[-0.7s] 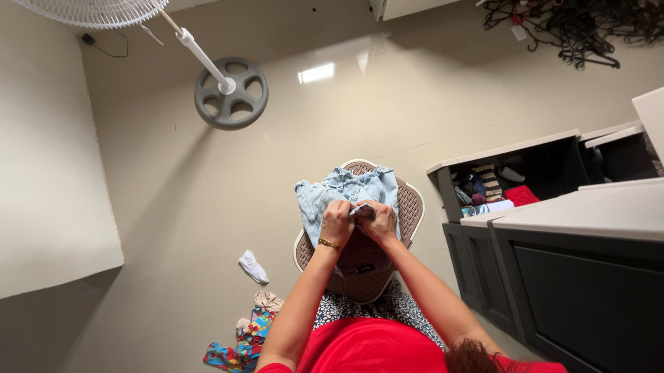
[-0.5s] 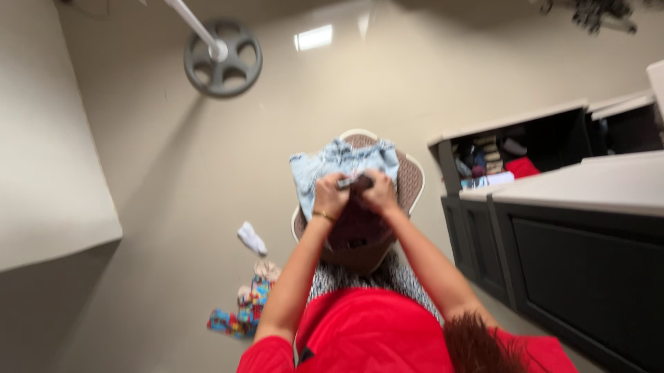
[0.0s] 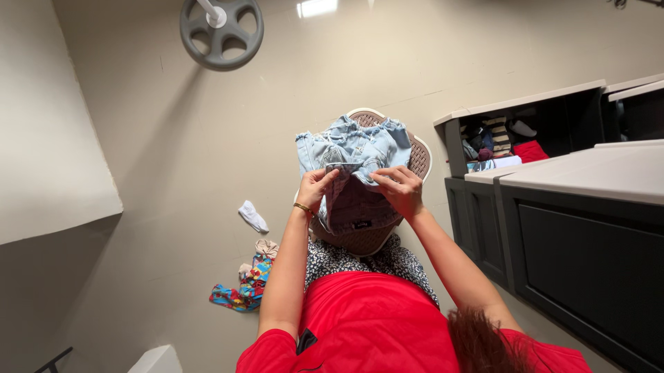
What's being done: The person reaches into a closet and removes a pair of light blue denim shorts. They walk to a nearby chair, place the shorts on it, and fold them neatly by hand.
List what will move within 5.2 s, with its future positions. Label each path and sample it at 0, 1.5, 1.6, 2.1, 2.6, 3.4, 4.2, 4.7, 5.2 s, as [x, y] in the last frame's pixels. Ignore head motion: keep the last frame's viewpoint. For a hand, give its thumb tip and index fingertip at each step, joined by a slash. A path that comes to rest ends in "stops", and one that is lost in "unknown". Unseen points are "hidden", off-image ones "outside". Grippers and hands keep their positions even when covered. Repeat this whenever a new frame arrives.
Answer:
light blue denim shorts: [353, 166] [356, 165] [356, 162] [359, 164] [354, 178] [361, 177] [349, 198] stops
left hand: [337, 172]/[339, 174] [355, 187]/[358, 182] [356, 185]/[358, 178] [357, 176]/[358, 171] [334, 194]/[339, 188] [316, 153]/[307, 149] [294, 194]/[286, 206] [286, 208]/[285, 210] [277, 231]/[281, 191]
right hand: [376, 181]/[372, 172] [364, 188]/[359, 176] [366, 183]/[362, 173] [365, 174]/[364, 170] [370, 223]/[365, 215] [344, 222]/[348, 224] [355, 255]/[366, 250] [345, 253]/[361, 246] [345, 278]/[383, 261]

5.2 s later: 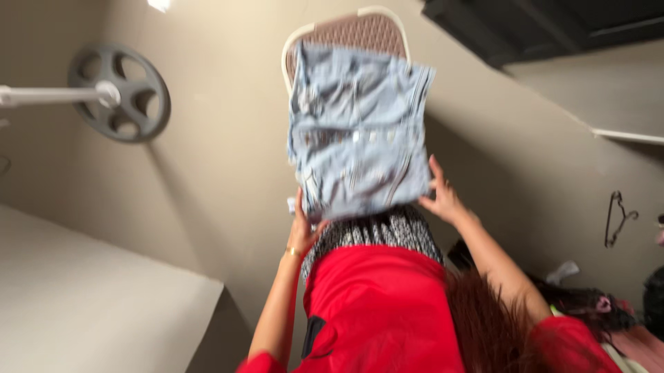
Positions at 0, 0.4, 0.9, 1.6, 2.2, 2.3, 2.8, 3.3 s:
light blue denim shorts: [360, 133] [358, 144] outside [358, 170] [345, 165] [346, 166] [352, 165] [341, 160]
left hand: [330, 217]/[301, 186] [301, 175]/[301, 168] [218, 4]/[184, 5] [296, 172]/[297, 167] [285, 144]/[278, 146] [286, 158]/[274, 159] [315, 213]/[309, 208] [336, 198]/[345, 194]
right hand: [417, 197]/[436, 155] [433, 172]/[422, 156] outside [427, 165]/[421, 158] [401, 124]/[406, 119] [401, 127]/[401, 114] [313, 145]/[319, 136] [337, 144]/[340, 120]

